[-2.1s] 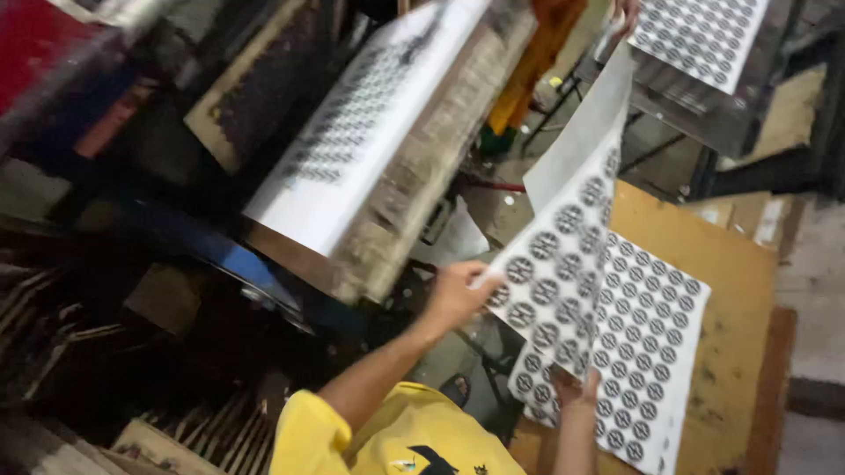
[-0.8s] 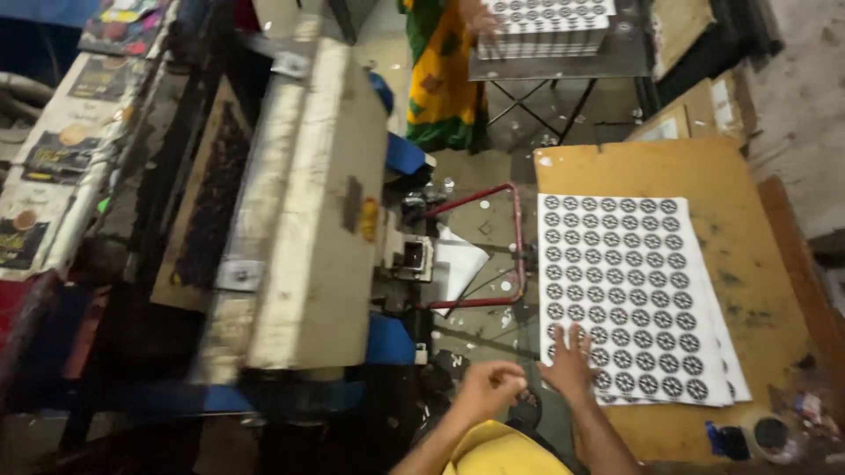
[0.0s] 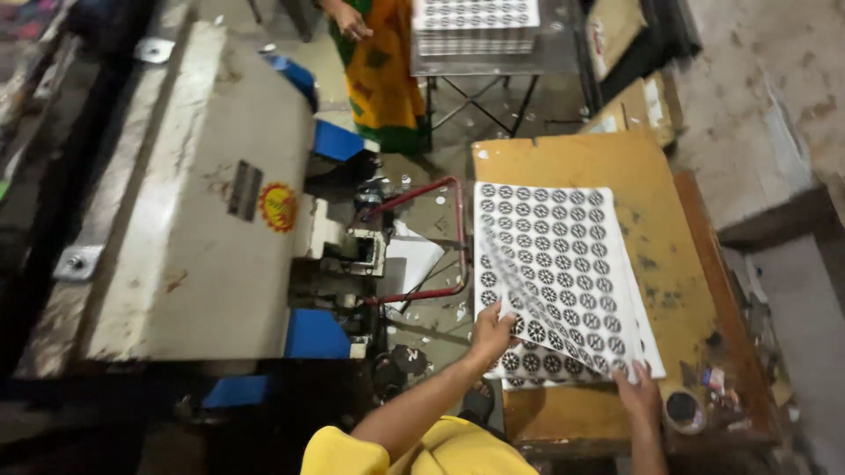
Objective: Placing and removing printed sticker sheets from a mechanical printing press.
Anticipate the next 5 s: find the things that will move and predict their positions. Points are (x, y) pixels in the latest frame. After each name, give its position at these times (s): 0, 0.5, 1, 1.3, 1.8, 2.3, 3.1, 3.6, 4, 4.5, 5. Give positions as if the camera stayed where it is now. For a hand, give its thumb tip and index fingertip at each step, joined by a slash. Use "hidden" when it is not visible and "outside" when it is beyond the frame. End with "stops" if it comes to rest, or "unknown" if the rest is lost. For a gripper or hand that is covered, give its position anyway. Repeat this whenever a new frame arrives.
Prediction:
printed sticker sheet: (554, 284) (349, 189) (288, 185) outside stops
printed sticker sheet: (522, 359) (522, 359) (522, 359) (522, 359) (522, 359) (522, 359) (355, 168) (287, 192) outside stops
printed sticker sheet: hidden hidden hidden hidden hidden hidden (548, 267) (548, 267) (548, 267) (556, 284) (544, 279)
left hand: (511, 313)/(518, 308) (298, 268)/(313, 271) (230, 255)/(228, 260) (213, 291)/(218, 294) (456, 357)/(457, 356) (486, 356)/(481, 347) (292, 261)/(299, 265) (217, 271)/(217, 278) (317, 315)/(329, 314) (488, 359)/(485, 351) (496, 307)/(497, 289)
right hand: (611, 362)/(626, 350) (459, 249)/(451, 238) (349, 238)/(351, 217) (416, 266)/(415, 246) (486, 342)/(506, 308) (479, 335)/(494, 303) (446, 251)/(445, 231) (359, 246)/(354, 226) (472, 331)/(494, 297) (485, 341)/(498, 312) (590, 365)/(597, 354)

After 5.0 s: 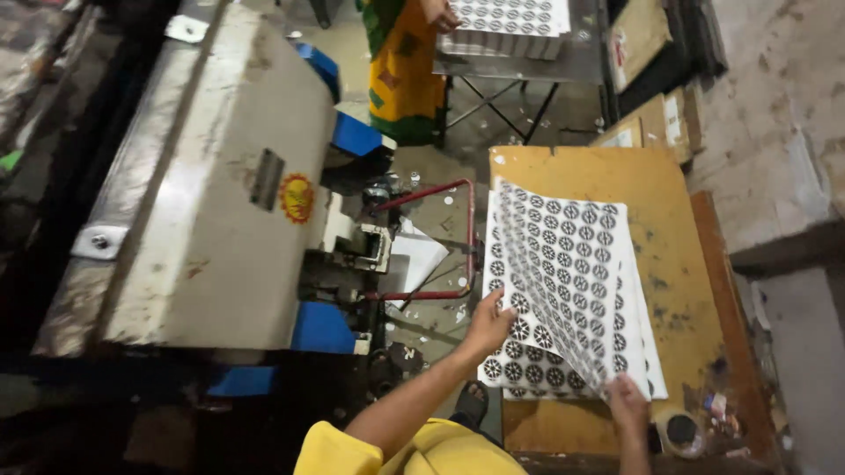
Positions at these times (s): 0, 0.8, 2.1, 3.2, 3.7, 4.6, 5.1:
printed sticker sheet: (561, 284) (331, 183) hidden outside stops
printed sticker sheet: (528, 369) (528, 369) (569, 274) (342, 183) outside stops
printed sticker sheet: hidden hidden hidden (510, 269) (510, 269) (570, 285) (522, 250)
left hand: (515, 311)/(516, 292) (241, 240)/(240, 245) (494, 348)/(495, 344) (260, 248)/(255, 253) (233, 261)/(232, 263) (515, 351)/(516, 351) (490, 297)/(495, 289)
right hand: (603, 376)/(611, 364) (366, 230)/(368, 216) (500, 332)/(514, 307) (385, 233)/(390, 212) (453, 267)/(452, 251) (528, 341)/(548, 318) (559, 356)/(553, 345)

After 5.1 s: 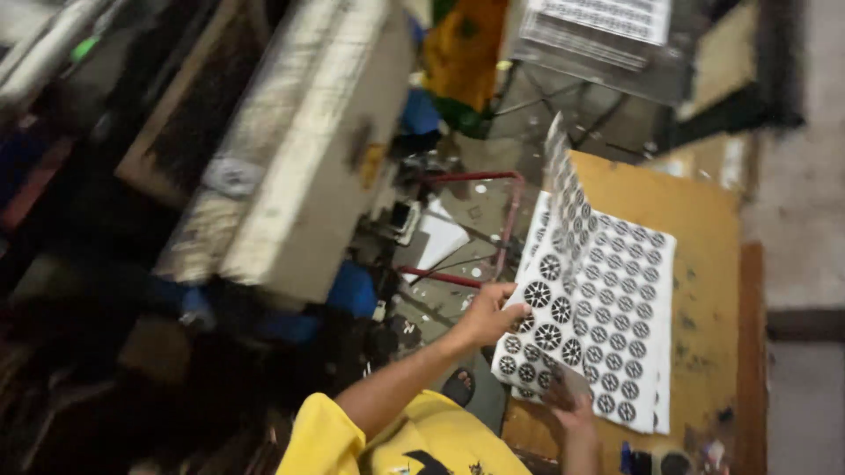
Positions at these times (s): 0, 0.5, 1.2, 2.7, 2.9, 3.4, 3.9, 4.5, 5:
printed sticker sheet: (561, 264) (389, 127) (598, 9) stops
printed sticker sheet: (614, 323) (614, 323) (614, 323) (477, 186) (427, 143) (379, 147) hidden hidden hidden
printed sticker sheet: hidden hidden hidden (593, 292) (593, 292) (593, 292) (593, 292) (594, 303) (530, 253)
left hand: (523, 305)/(530, 298) (318, 200)/(313, 205) (324, 252)/(334, 256) (380, 230)/(386, 233) (323, 206)/(326, 212) (272, 203)/(265, 207) (472, 340)/(476, 339) (544, 342)/(544, 347) (472, 269)/(476, 267)
right hand: (569, 378)/(564, 365) (450, 208)/(457, 190) (506, 309)/(524, 286) (522, 271)/(518, 256) (464, 219)/(466, 200) (438, 223)/(436, 205) (503, 349)/(536, 321) (577, 366)/(598, 352) (550, 331)/(544, 322)

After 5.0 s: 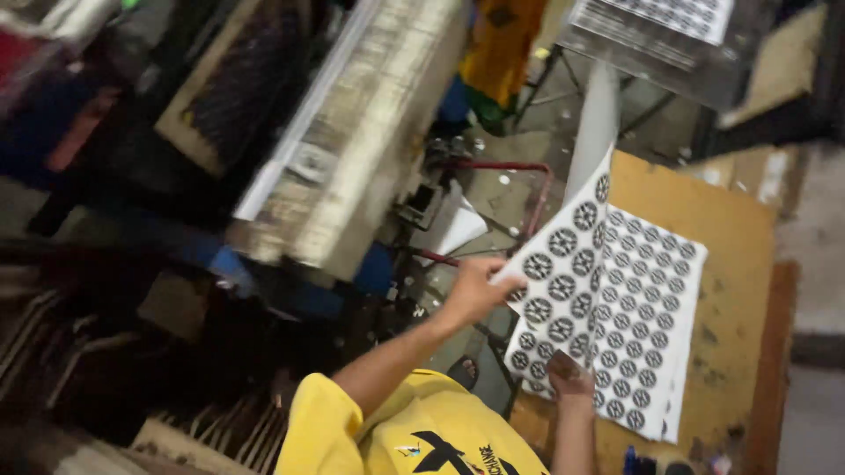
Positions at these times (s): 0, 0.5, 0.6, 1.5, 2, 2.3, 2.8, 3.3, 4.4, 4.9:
printed sticker sheet: (570, 264) (436, 135) (415, 126) hidden hidden hidden (670, 2) stops
printed sticker sheet: (640, 323) (640, 323) (640, 323) (640, 323) (607, 312) (612, 280) (466, 135) (413, 137) hidden hidden
printed sticker sheet: hidden hidden hidden hidden hidden (631, 323) (631, 323) (631, 323) (611, 316) (592, 269)
left hand: (518, 277)/(521, 275) (335, 170)/(325, 171) (321, 164)/(311, 164) (510, 361)/(511, 357) (576, 351)/(575, 352) (575, 308)/(585, 299) (354, 190)/(358, 201) (314, 180)/(302, 180) (538, 365)/(531, 354) (560, 319)/(565, 315)
right hand: (577, 345)/(570, 334) (465, 203)/(484, 180) (451, 201)/(468, 177) (521, 356)/(550, 329) (611, 390)/(637, 383) (613, 400)/(613, 380) (515, 222)/(520, 203) (476, 217)/(480, 198) (526, 344)/(561, 324) (621, 403)/(621, 399)

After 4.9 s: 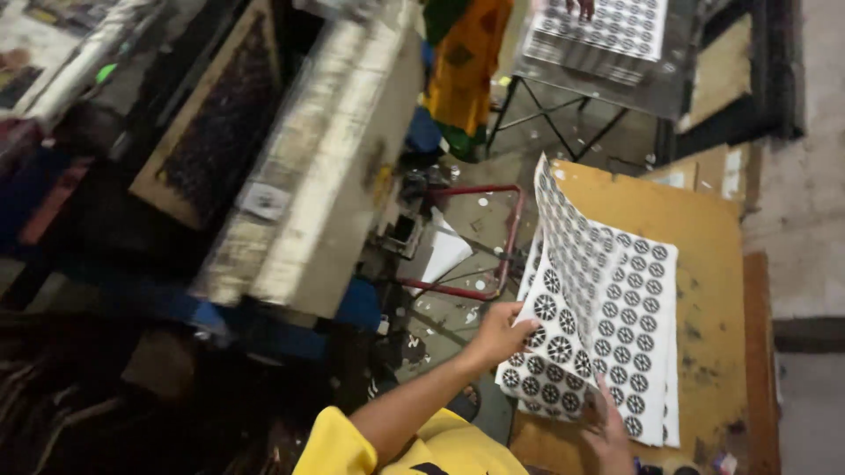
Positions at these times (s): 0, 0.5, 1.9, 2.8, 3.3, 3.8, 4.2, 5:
printed sticker sheet: (568, 270) (396, 146) hidden outside stops
printed sticker sheet: (631, 340) (631, 340) (590, 308) (445, 158) (392, 158) hidden hidden hidden
printed sticker sheet: hidden hidden hidden (612, 303) (612, 303) (612, 303) (612, 303) (510, 238)
left hand: (536, 321)/(541, 316) (324, 202)/(317, 206) (533, 360)/(534, 358) (346, 225)/(351, 235) (289, 204)/(275, 205) (504, 347)/(508, 342) (537, 375)/(538, 373) (473, 254)/(477, 254)
right hand: (615, 402)/(616, 397) (448, 220)/(457, 201) (539, 353)/(561, 331) (499, 239)/(498, 219) (431, 214)/(432, 194) (518, 342)/(547, 314) (546, 351)/(566, 324) (553, 320)/(542, 312)

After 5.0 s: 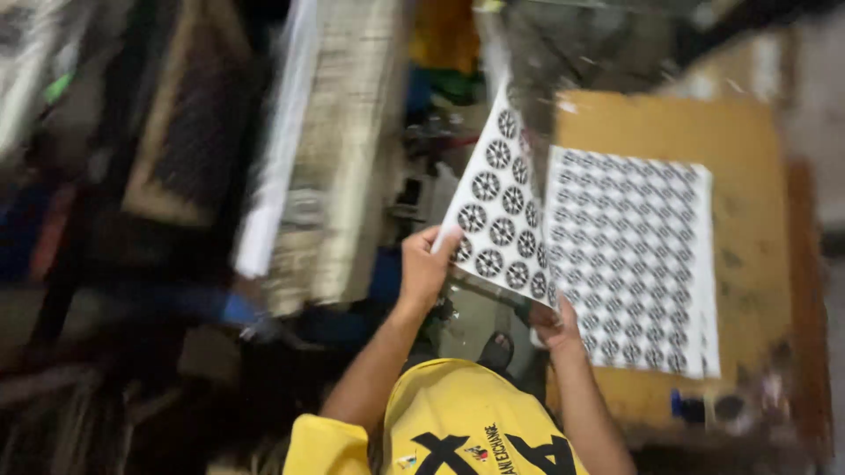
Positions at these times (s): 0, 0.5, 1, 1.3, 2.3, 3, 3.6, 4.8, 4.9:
printed sticker sheet: (502, 205) (389, 141) outside stops
printed sticker sheet: (627, 261) (627, 261) (627, 261) (627, 261) (611, 257) (352, 131) (279, 130) hidden hidden
printed sticker sheet: hidden hidden hidden hidden (609, 260) (609, 260) (609, 260) (567, 232) (534, 225)
left hand: (455, 235)/(462, 234) (305, 206)/(297, 211) (295, 237)/(300, 237) (515, 341)/(518, 342) (572, 293)/(571, 296) (295, 194)/(292, 199) (358, 266)/(368, 268) (542, 277)/(546, 267) (494, 263)/(490, 258)
right hand: (559, 284)/(547, 276) (429, 206)/(432, 190) (510, 272)/(515, 250) (526, 337)/(553, 303) (639, 358)/(650, 348) (423, 201)/(431, 177) (528, 304)/(554, 274) (600, 325)/(584, 321) (582, 298)/(566, 295)

